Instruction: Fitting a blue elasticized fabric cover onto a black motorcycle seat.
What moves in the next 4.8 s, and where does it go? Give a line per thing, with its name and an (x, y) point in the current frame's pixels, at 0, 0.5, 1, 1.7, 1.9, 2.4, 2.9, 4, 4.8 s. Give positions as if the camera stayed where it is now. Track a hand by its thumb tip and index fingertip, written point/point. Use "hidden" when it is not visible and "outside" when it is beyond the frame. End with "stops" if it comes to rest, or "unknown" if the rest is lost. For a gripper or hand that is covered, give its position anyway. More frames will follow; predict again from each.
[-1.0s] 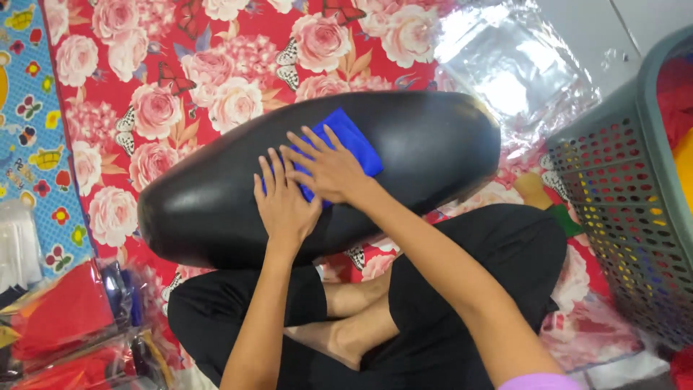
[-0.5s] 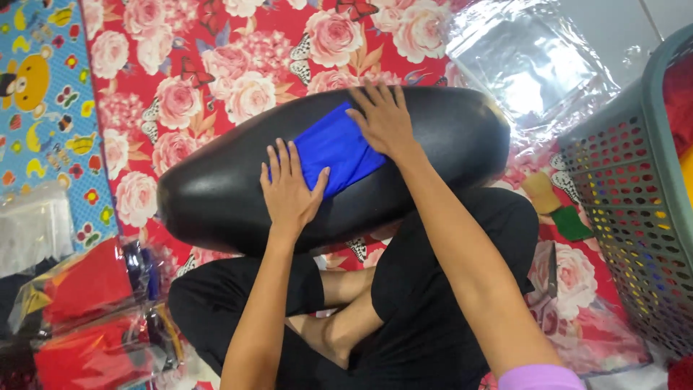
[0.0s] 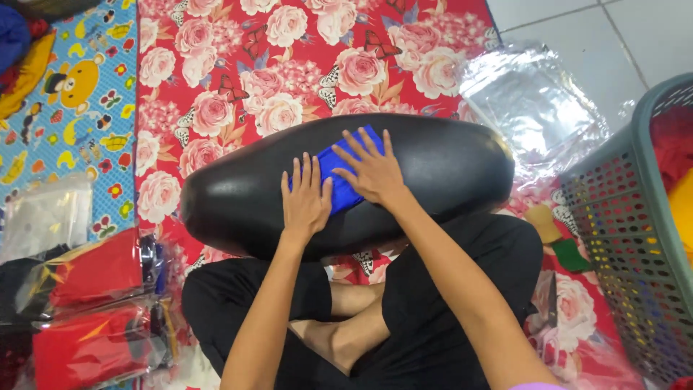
blue fabric seat cover: (344, 173) (329, 180) (327, 168) (327, 171) (330, 170) (334, 173) (336, 169) stops
left hand: (332, 183)/(316, 160) (305, 195)/(284, 174) (302, 182)/(293, 172) (352, 219)/(357, 205) (348, 223)/(352, 205) (289, 148)/(286, 134) (286, 147)/(287, 141) (297, 137)/(294, 138) (263, 200)/(260, 200)
right hand: (335, 172)/(333, 148) (338, 171)/(335, 145) (346, 167)/(343, 148) (359, 178)/(355, 184) (358, 203)/(360, 208) (330, 207)/(355, 202) (339, 204)/(353, 195) (295, 157)/(300, 127) (498, 121)/(511, 101)

